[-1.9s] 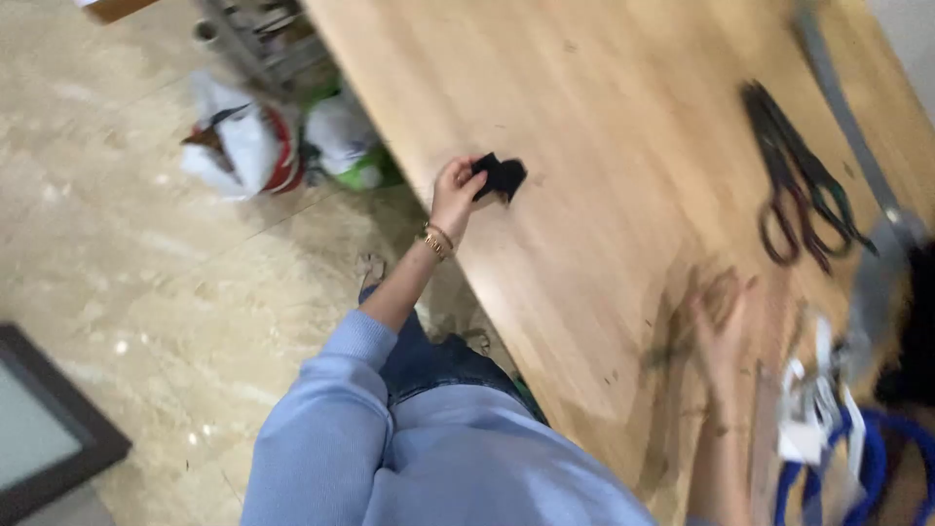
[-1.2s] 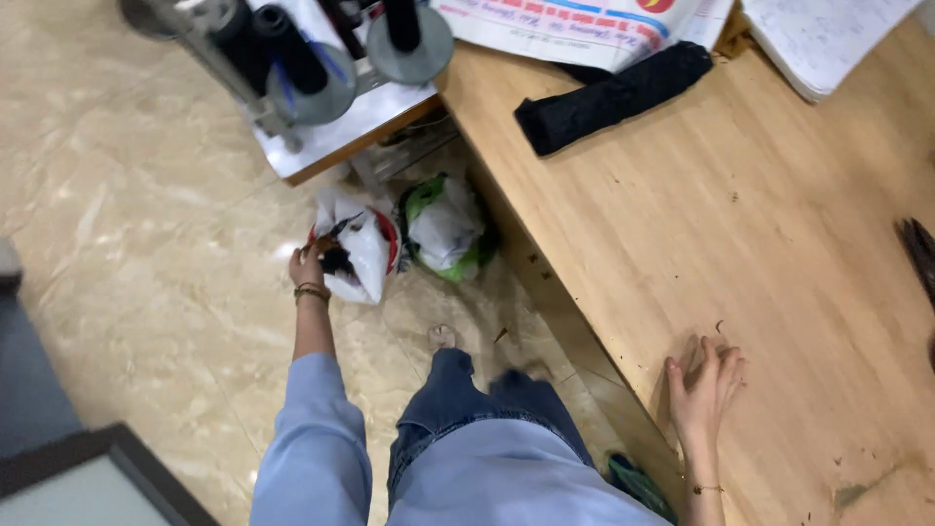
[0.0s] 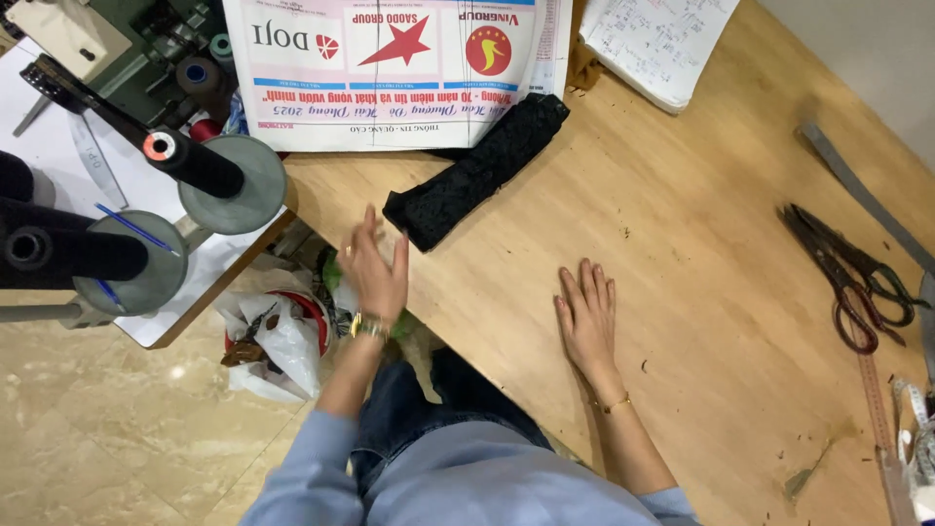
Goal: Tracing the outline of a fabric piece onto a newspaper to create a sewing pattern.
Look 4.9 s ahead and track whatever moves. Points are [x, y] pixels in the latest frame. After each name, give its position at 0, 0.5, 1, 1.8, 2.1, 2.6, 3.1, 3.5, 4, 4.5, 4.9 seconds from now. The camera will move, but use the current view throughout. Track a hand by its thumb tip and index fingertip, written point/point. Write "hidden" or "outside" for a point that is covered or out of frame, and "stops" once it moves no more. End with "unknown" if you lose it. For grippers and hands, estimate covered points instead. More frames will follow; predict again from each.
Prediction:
newspaper sheet with company logos: [402, 61] [398, 18] outside outside [752, 220] [762, 353] [813, 154] [827, 145] [831, 137] [853, 121] [891, 128]
newspaper sheet with red Hai Phong masthead: hidden hidden hidden hidden [650, 388] [651, 437] [656, 319] stops
left hand: [404, 236]/[370, 207] [377, 95]/[372, 102] [392, 90]/[393, 82] [417, 65]/[418, 23] [593, 187]/[583, 187] [600, 258]/[587, 232] [662, 87]/[645, 86] [687, 92]/[677, 86] [690, 82]/[684, 57] [686, 81]/[692, 80] [693, 82]/[689, 71]
right hand: [556, 301]/[560, 271] [587, 150]/[600, 132] [531, 12]/[541, 19] [662, 50]/[668, 32] [687, 358]/[699, 352] [602, 389]/[568, 376] [890, 322]/[912, 321] [891, 294]/outside [889, 288]/outside [934, 297]/outside outside

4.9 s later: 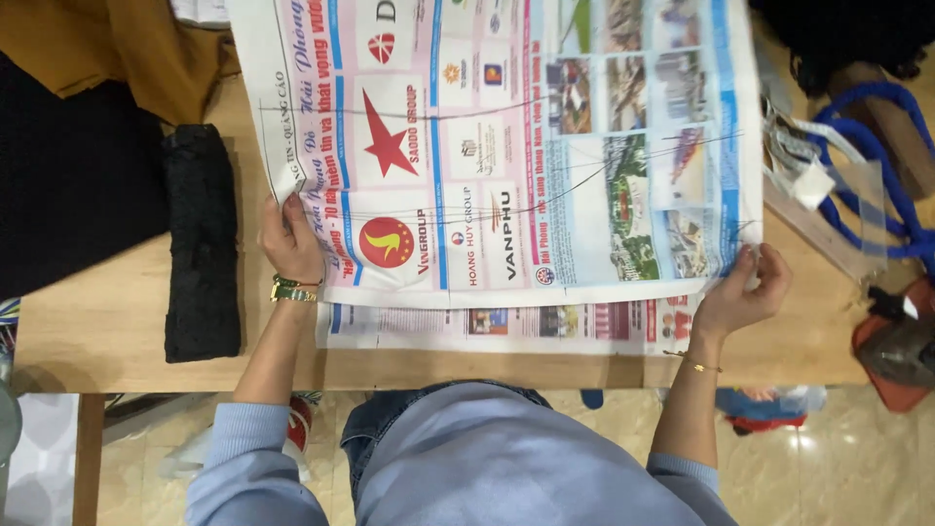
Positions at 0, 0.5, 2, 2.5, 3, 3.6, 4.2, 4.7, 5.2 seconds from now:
newspaper sheet with company logos: [511, 124] [504, 212] [476, 394] stops
left hand: [298, 200]/[289, 192] [300, 232]/[278, 205] outside outside outside outside outside outside outside
right hand: [753, 250]/[764, 249] [668, 279]/[665, 274] outside outside outside outside outside outside outside

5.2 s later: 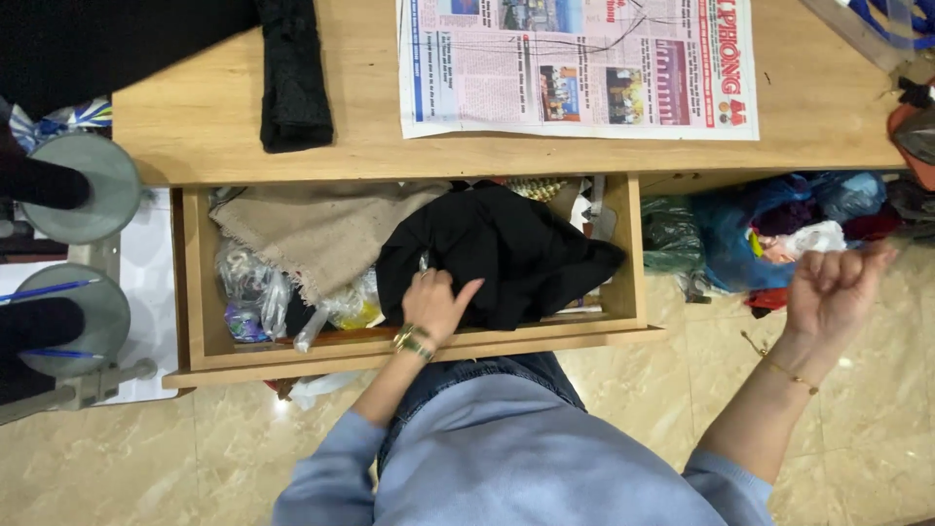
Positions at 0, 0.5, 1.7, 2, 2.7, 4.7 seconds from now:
black garment: [494, 256] [517, 259] outside outside outside outside
left hand: [480, 282]/[448, 289] [462, 245]/[468, 243] outside outside outside outside
right hand: [892, 251]/[884, 244] [573, 345]/[617, 262] outside outside outside outside

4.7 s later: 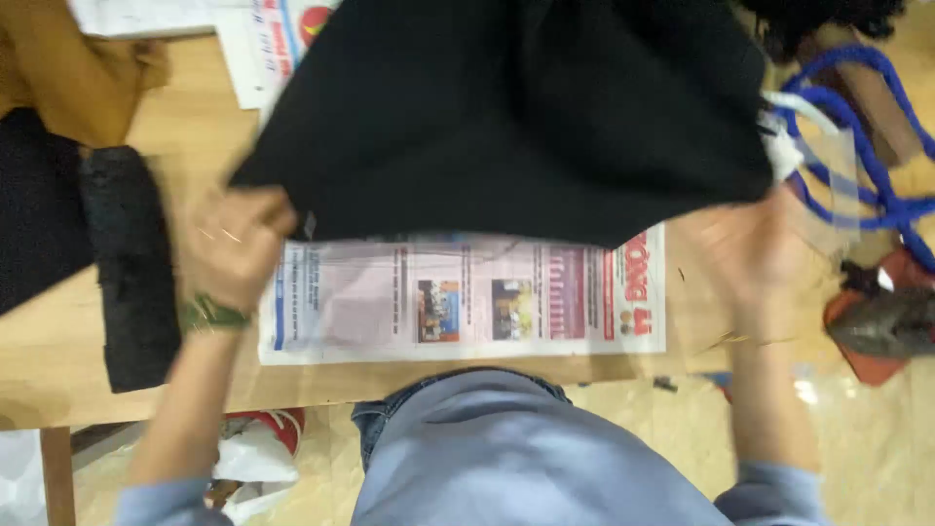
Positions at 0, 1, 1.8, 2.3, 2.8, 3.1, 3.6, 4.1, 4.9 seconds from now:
black garment: [511, 117] [496, 164] [494, 174] [489, 205] [486, 209] [467, 212] [475, 220] [463, 227] [461, 258]
left hand: [273, 206]/[267, 195] [292, 206]/[259, 205] [279, 243]/[273, 219] [274, 289]/[248, 313] [299, 185]/[290, 191] [246, 201]/[250, 215] [292, 299]/[264, 292] [283, 318]/[261, 327] [296, 326]/[280, 328]
right hand: [817, 170]/[772, 129] [637, 169]/[652, 169] [594, 275]/[589, 257] [593, 332]/[594, 324] [649, 243]/[690, 233] [655, 237]/[662, 240] [699, 261]/[684, 262] [659, 265]/[667, 272] [668, 241]/[680, 249]

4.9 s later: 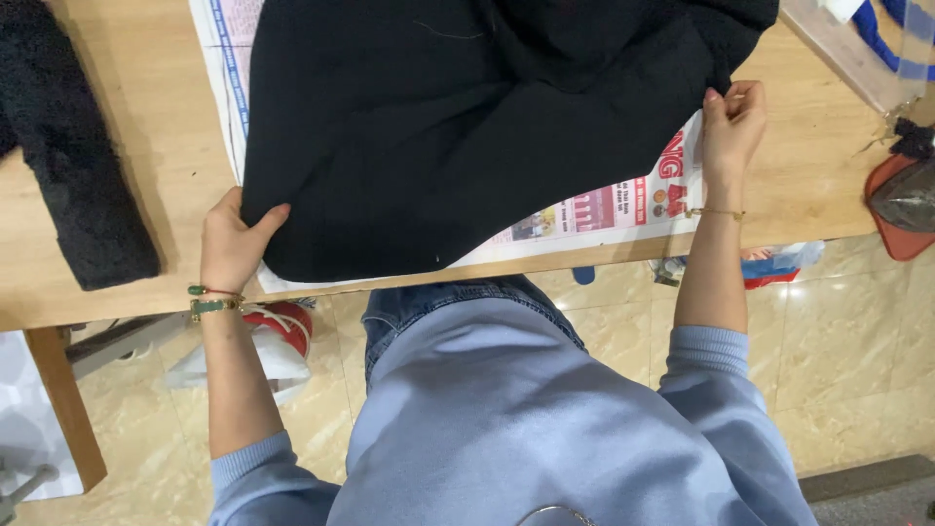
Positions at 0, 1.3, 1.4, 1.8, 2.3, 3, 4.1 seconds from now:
black garment: [467, 117] [462, 79] [468, 83] [470, 89] [458, 92] [434, 99] [451, 48]
left hand: [284, 205]/[266, 209] [306, 244]/[289, 206] [259, 245]/[228, 209] [235, 222]/[203, 198] [263, 105]/[229, 84] [243, 3]/[221, 7] [638, 186]/[673, 137]
right hand: [714, 88]/[728, 95] [441, 179]/[447, 131] [440, 180]/[447, 132] [439, 180]/[447, 132] [444, 173]/[453, 125] [494, 141]/[517, 99] [680, 78]/[721, 59]

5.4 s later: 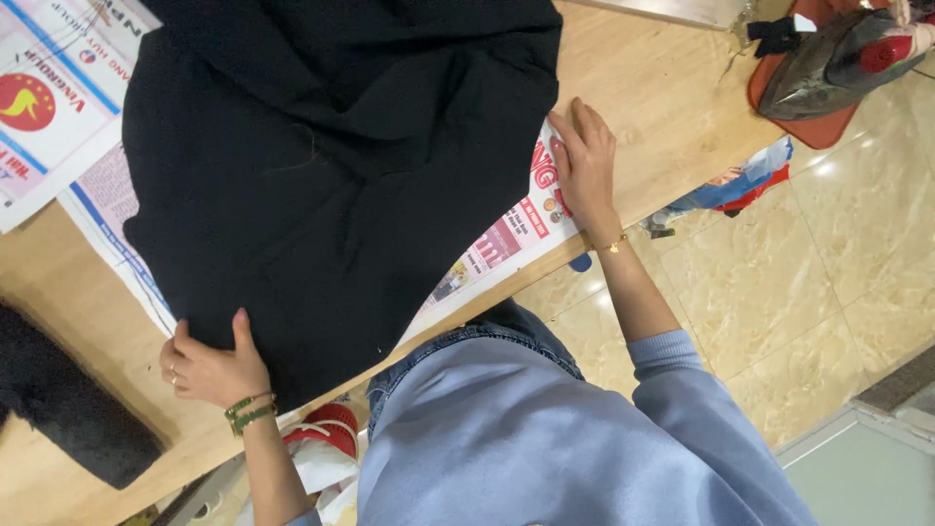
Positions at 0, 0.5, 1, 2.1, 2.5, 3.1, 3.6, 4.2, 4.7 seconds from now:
black garment: [329, 168] [330, 182] [330, 183] [327, 185] [326, 187] [336, 216] [338, 248] stops
left hand: [239, 310]/[184, 324] [203, 319]/[203, 332] [199, 328]/[198, 341] [194, 331]/[193, 344] [201, 332]/[191, 346] [274, 347]/[245, 334] [244, 387]/[235, 375] [191, 350]/[174, 366] [179, 345]/[164, 362]
right hand: [544, 142]/[552, 114] [544, 143]/[551, 113] [545, 143]/[553, 115] [548, 142]/[556, 115] [548, 142]/[556, 115] [558, 139]/[555, 116] [513, 172]/[526, 137] [470, 190]/[479, 160] [472, 189]/[479, 161]

